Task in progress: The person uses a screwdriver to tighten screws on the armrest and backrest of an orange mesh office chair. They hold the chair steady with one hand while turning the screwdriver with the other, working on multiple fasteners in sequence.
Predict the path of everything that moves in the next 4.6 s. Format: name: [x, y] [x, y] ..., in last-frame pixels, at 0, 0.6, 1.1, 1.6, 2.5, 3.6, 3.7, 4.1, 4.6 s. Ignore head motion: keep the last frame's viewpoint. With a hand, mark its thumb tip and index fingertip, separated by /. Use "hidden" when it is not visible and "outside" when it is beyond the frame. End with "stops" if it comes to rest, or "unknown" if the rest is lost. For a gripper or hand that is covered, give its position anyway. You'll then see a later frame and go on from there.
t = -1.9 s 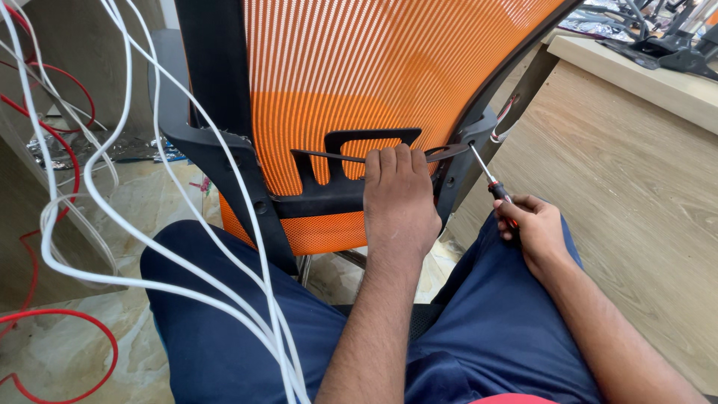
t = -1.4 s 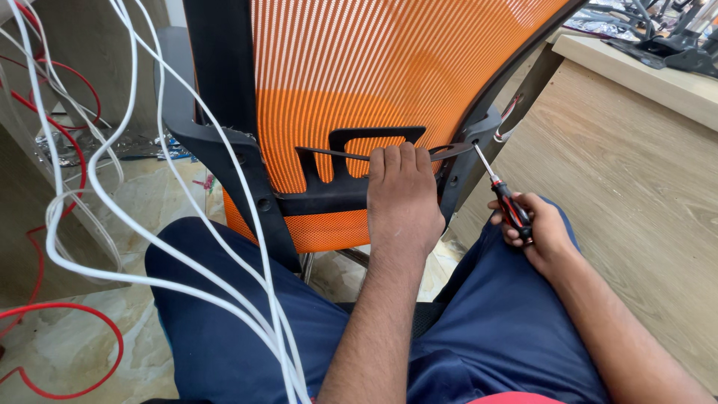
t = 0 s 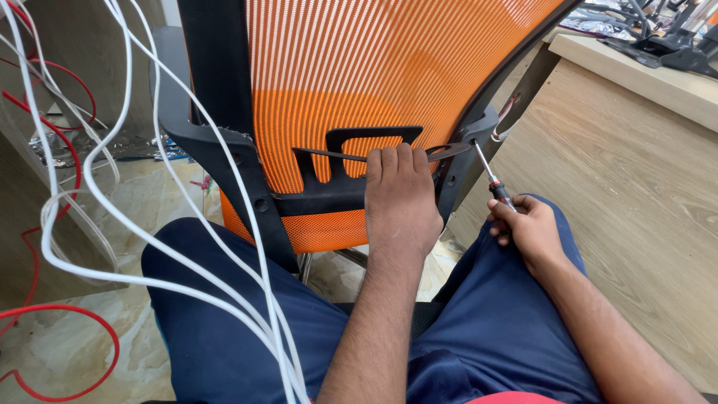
right hand: [492, 203]/[496, 205] [497, 204]/[502, 199] [504, 198]/[502, 200] [508, 197]/[498, 199] [511, 196]/[502, 185] [526, 190]/[502, 191] [523, 188]/[502, 191] [504, 199]/[508, 184] [513, 190]/[498, 193]

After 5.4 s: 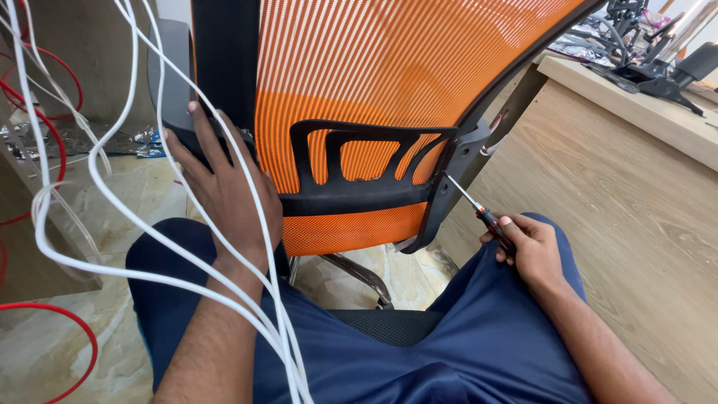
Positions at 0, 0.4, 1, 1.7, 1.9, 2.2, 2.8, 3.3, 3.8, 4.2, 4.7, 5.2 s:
red and black screwdriver: [484, 214] [478, 216] [476, 214] [470, 217] [468, 219] [460, 225] [438, 232] [432, 228] [432, 228] [429, 230] [430, 230] [428, 225]
left hand: [256, 177]/[217, 114] [266, 191]/[218, 119] [373, 206]/[318, 143] [347, 165]/[289, 76] [338, 169]/[298, 93] [342, 173]/[303, 101] [376, 180]/[344, 122] [376, 184]/[343, 122] [378, 183]/[341, 122] [376, 187]/[343, 121] stops
right hand: [504, 218]/[488, 218] [500, 220]/[485, 217] [495, 218]/[481, 218] [489, 219]/[478, 224] [487, 221]/[477, 222] [477, 230]/[467, 226] [458, 248]/[445, 229] [449, 248]/[441, 225] [450, 247]/[439, 226] [447, 247]/[435, 228] [454, 239]/[435, 232] [439, 250]/[440, 220]

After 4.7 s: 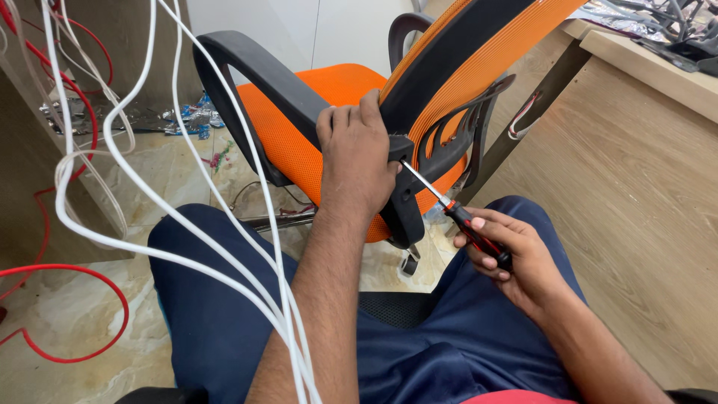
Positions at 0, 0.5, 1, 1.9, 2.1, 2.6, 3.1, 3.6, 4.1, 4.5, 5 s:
red and black screwdriver: [454, 211] [453, 205] [450, 211] [456, 200] [458, 199] [464, 198] [466, 205] [466, 207] [457, 214] [458, 213] [455, 203]
right hand: [480, 221]/[459, 213] [463, 232]/[466, 200] [483, 216]/[464, 227] [501, 226]/[493, 217] [504, 221]/[495, 215] [519, 204]/[493, 220] [506, 222]/[490, 218] [497, 227]/[487, 217] [498, 227]/[486, 245] [477, 241]/[471, 236] [487, 219]/[475, 223]

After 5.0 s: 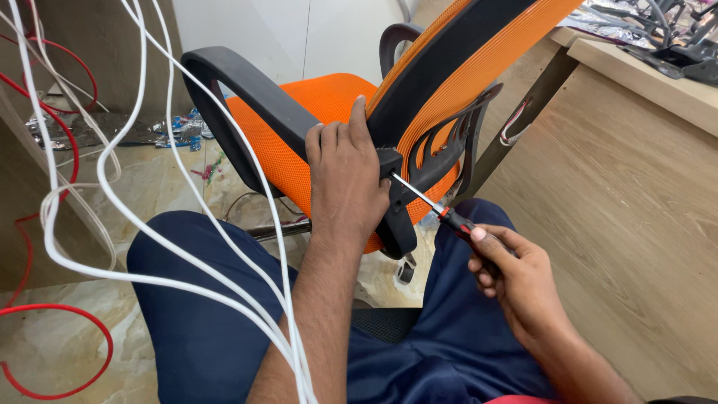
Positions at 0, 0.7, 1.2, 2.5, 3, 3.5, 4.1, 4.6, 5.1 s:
red and black screwdriver: [449, 217] [438, 225] [466, 228] [456, 200] [427, 200] [407, 188] [384, 187] [379, 194] [378, 197]
left hand: [380, 180]/[353, 101] [380, 180]/[354, 93] [372, 182]/[338, 112] [350, 172]/[312, 116] [435, 198]/[428, 201] [413, 192]/[406, 186] [393, 194]/[385, 188] [389, 200]/[380, 196] [383, 201]/[381, 205]
right hand: [481, 233]/[469, 236] [470, 245]/[452, 251] [494, 241]/[465, 245] [477, 227]/[458, 223] [437, 242]/[428, 226] [445, 158]/[447, 153] [426, 158]/[439, 159] [431, 151]/[431, 154] [436, 170]/[428, 176]

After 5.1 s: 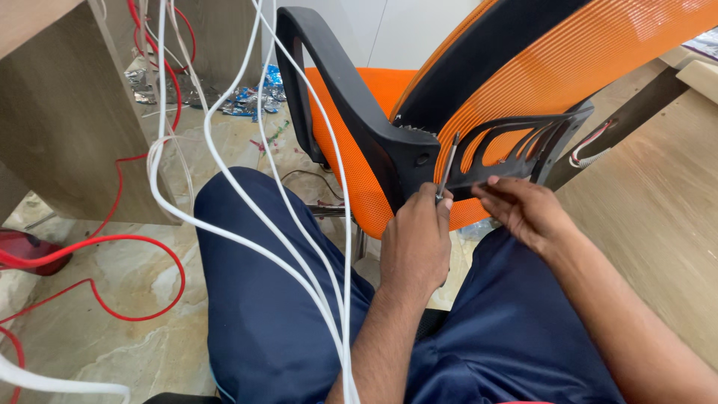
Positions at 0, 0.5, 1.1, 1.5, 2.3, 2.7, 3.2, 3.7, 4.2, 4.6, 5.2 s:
red and black screwdriver: [440, 195] [445, 202] [443, 213] [473, 225] [507, 220] [522, 250] [532, 254] [499, 234] [505, 231] [481, 222] [447, 224]
small black screw: hidden [470, 244] [478, 240] [480, 239] [485, 237] [472, 206] [467, 217] [461, 228] [465, 225] [446, 220] hidden
left hand: [446, 200]/[441, 204] [455, 203]/[451, 208] [463, 210]/[452, 200] [493, 217]/[452, 195] [480, 229]/[477, 231] [471, 197]/[461, 219] [459, 214]/[458, 210] [453, 221]/[434, 197] [418, 212]/[422, 209] [413, 197]/[349, 183] [422, 198]/[379, 180]
right hand: [500, 178]/[489, 183] [481, 249]/[463, 237] [492, 243]/[469, 238] [478, 258]/[464, 250] [493, 252]/[488, 242] [514, 255]/[512, 239] [539, 221]/[525, 229] [469, 242]/[464, 229] [468, 235]/[470, 228] [452, 227]/[451, 226] [426, 234]/[424, 227]

